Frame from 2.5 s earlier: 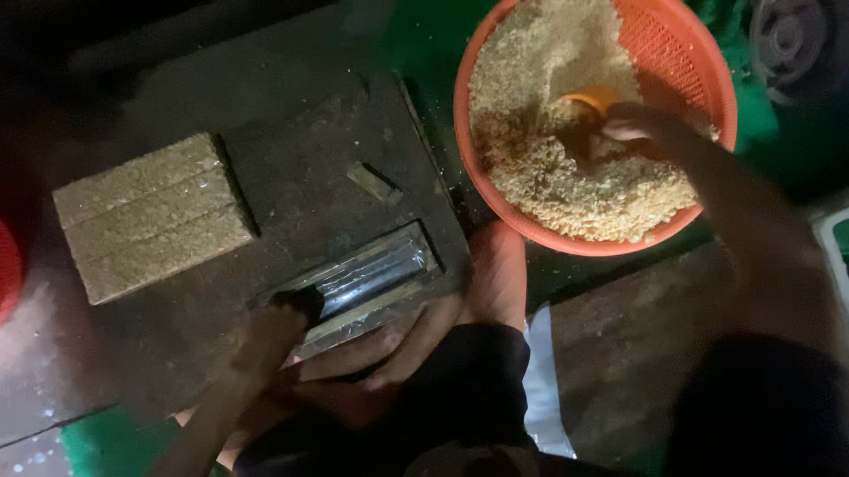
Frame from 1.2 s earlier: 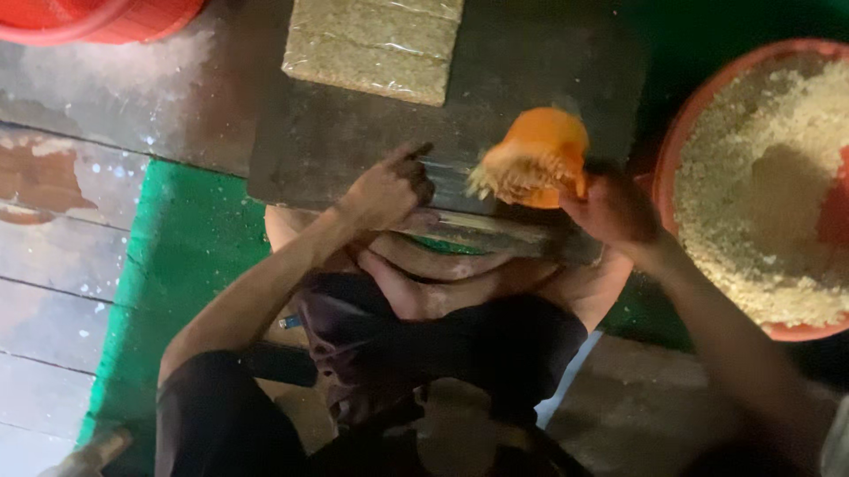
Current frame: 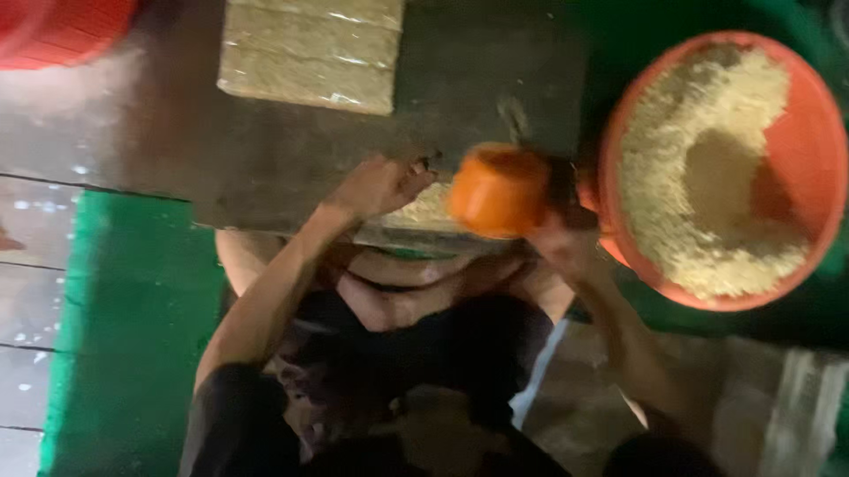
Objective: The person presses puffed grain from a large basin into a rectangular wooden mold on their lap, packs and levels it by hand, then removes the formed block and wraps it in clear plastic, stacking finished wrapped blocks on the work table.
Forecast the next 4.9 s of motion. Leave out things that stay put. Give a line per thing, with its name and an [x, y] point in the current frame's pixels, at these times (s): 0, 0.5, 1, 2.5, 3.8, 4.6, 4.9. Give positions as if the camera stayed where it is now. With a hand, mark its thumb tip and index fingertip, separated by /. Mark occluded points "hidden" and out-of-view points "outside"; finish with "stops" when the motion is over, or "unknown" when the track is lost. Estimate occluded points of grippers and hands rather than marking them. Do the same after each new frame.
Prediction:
orange plastic scoop: [499, 189] [557, 165] [749, 172] [708, 175] stops
left hand: [427, 177]/[419, 170] [445, 228]/[456, 215] [463, 195]/[456, 182] [386, 214]/[380, 207] [435, 182]/[444, 176] [434, 247]/[441, 224] [442, 265]/[457, 249]
right hand: [524, 222]/[531, 213] [547, 215]/[551, 204] [672, 192]/[682, 180] [407, 207]/[400, 204] [524, 211]/[519, 207] [436, 107]/[426, 78] [441, 110]/[447, 95]

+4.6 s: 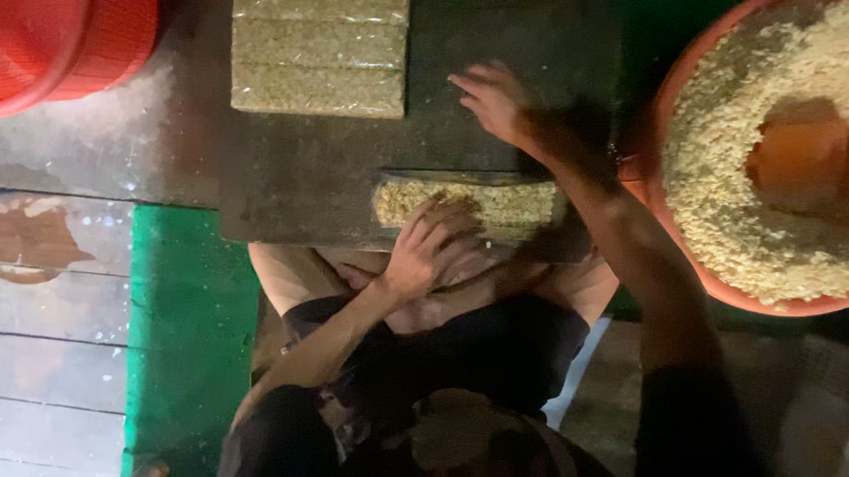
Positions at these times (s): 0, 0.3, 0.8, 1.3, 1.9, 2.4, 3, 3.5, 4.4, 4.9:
left hand: [465, 255]/[471, 232] [476, 269]/[490, 253] [490, 259]/[490, 240] [467, 246]/[479, 229] [368, 200]/[357, 152] [386, 176]/[393, 171] [368, 153]/[389, 168] [389, 176]/[388, 176] [488, 206]/[488, 194] [377, 224]/[352, 185]
right hand: [464, 101]/[452, 71] [471, 102]/[477, 85] [500, 205]/[493, 197] [514, 233]/[518, 218] [420, 235]/[454, 182] [448, 230]/[487, 181] [381, 252]/[386, 194] [419, 238]/[437, 183] [616, 210]/[587, 175] [800, 145]/[822, 148]

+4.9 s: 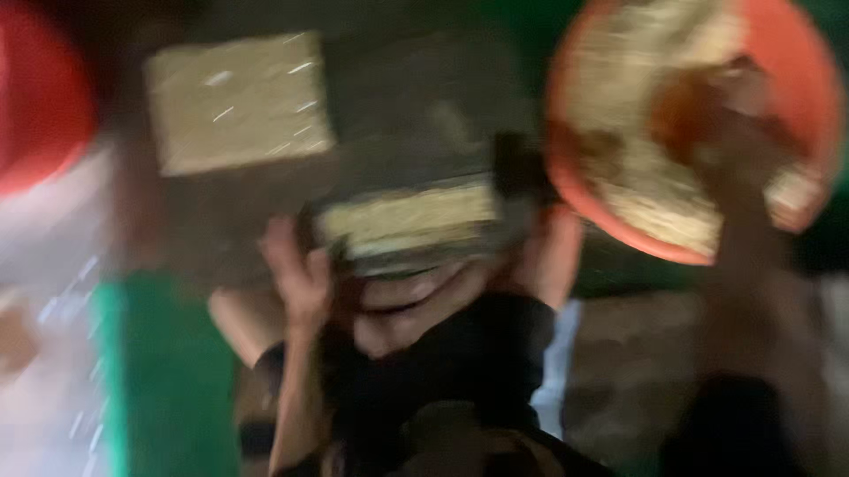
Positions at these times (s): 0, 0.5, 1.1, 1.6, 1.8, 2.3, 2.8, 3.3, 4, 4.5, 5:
left hand: [335, 244]/[305, 212] [374, 242]/[358, 204] [382, 266]/[388, 220] [357, 243]/[360, 202] [354, 212]/[347, 184] [395, 214]/[378, 180] [356, 227]/[344, 196] [354, 234]/[343, 199] [346, 239]/[350, 226] [368, 229]/[341, 204] [369, 249]/[380, 226]

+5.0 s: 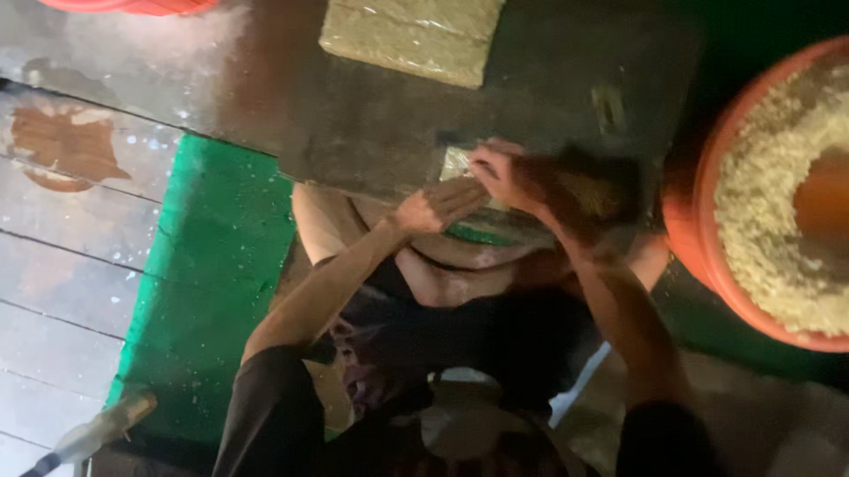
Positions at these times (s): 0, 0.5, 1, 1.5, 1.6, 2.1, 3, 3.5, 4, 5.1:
rectangular wooden mold: [528, 188] [528, 188] [528, 188] [528, 188] [528, 188] [528, 188] [519, 186] [520, 186] [418, 122] [423, 158]
plastic-wrapped grain block: [527, 184] [522, 190] [520, 195] [530, 192] [524, 192] [524, 189] [518, 182] [522, 183] [419, 117] [378, 78]
small flat wooden piece: [608, 109] [608, 109] [608, 109] [608, 109] [608, 109] [608, 109] [505, 192] hidden hidden hidden
left hand: [465, 211]/[488, 194] [548, 248]/[570, 231] [590, 239]/[585, 185] [550, 239]/[579, 205] [542, 237]/[566, 207] [541, 234]/[564, 208] [448, 202]/[439, 126] [449, 203]/[439, 121] [349, 140]/[321, 98] [341, 178]/[337, 156]
right hand: [476, 161]/[477, 158] [599, 197]/[602, 193] [612, 247]/[613, 238] [582, 219]/[589, 213] [590, 198]/[595, 196] [627, 106]/[633, 108] [491, 192]/[512, 174] [578, 212]/[603, 196] [507, 154]/[512, 154] [539, 149]/[556, 138]

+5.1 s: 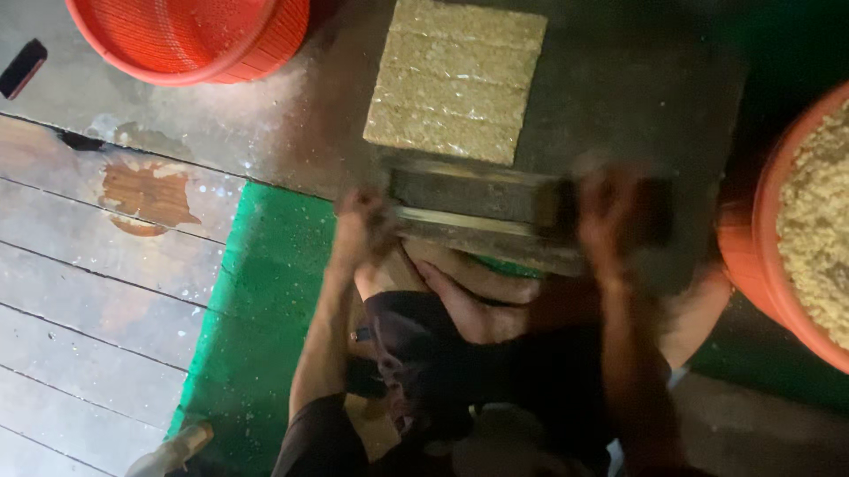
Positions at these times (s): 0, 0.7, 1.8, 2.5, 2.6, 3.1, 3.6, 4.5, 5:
rectangular wooden mold: [475, 203] [554, 250] stops
clear plastic sheet: hidden hidden [559, 216] [549, 243] [550, 248] [602, 172] [608, 152] [546, 253] [555, 237]
left hand: [393, 220]/[389, 200] [527, 305]/[543, 276] [553, 251]/[542, 238] [530, 238]/[526, 213] [537, 238]/[535, 203] [537, 212]/[535, 186] [547, 216]/[553, 211] [478, 226]/[448, 178] [514, 255]/[507, 201]
right hand: [586, 187]/[602, 176] [638, 443]/[667, 427] [598, 253]/[604, 234] [628, 229]/[615, 216] [608, 238]/[603, 225] [637, 161]/[635, 142] [660, 169]/[646, 166] [668, 264]/[678, 252] [657, 249]/[660, 235]

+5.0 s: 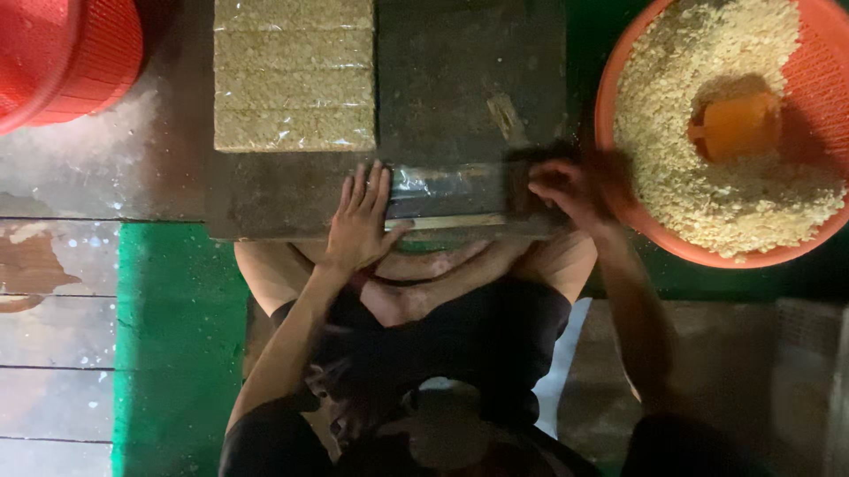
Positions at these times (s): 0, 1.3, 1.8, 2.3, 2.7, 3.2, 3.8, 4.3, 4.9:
orange plastic scoop: [739, 127] [739, 127] [739, 127] [739, 127] [774, 144] [725, 139] [820, 100] [540, 132] [427, 148]
clear plastic sheet: [440, 196] [415, 182] [429, 193] [442, 208] [421, 212] [419, 219] [434, 203] [434, 186] [391, 193]
left hand: [406, 222]/[385, 171] [360, 178]/[338, 168] [334, 190]/[315, 164] [378, 228]/[392, 217] [453, 229]/[466, 224] [465, 231]/[482, 211] [429, 242]/[443, 220] [433, 233]/[430, 202] [375, 215]/[379, 206]
right hand: [533, 185]/[533, 171] [409, 199]/[381, 182] [381, 202]/[385, 193] [541, 156]/[538, 156] [708, 139]/[716, 151] [703, 141]/[708, 156] [820, 118]/[815, 139] [591, 168]/[573, 187] [461, 166]/[480, 157]

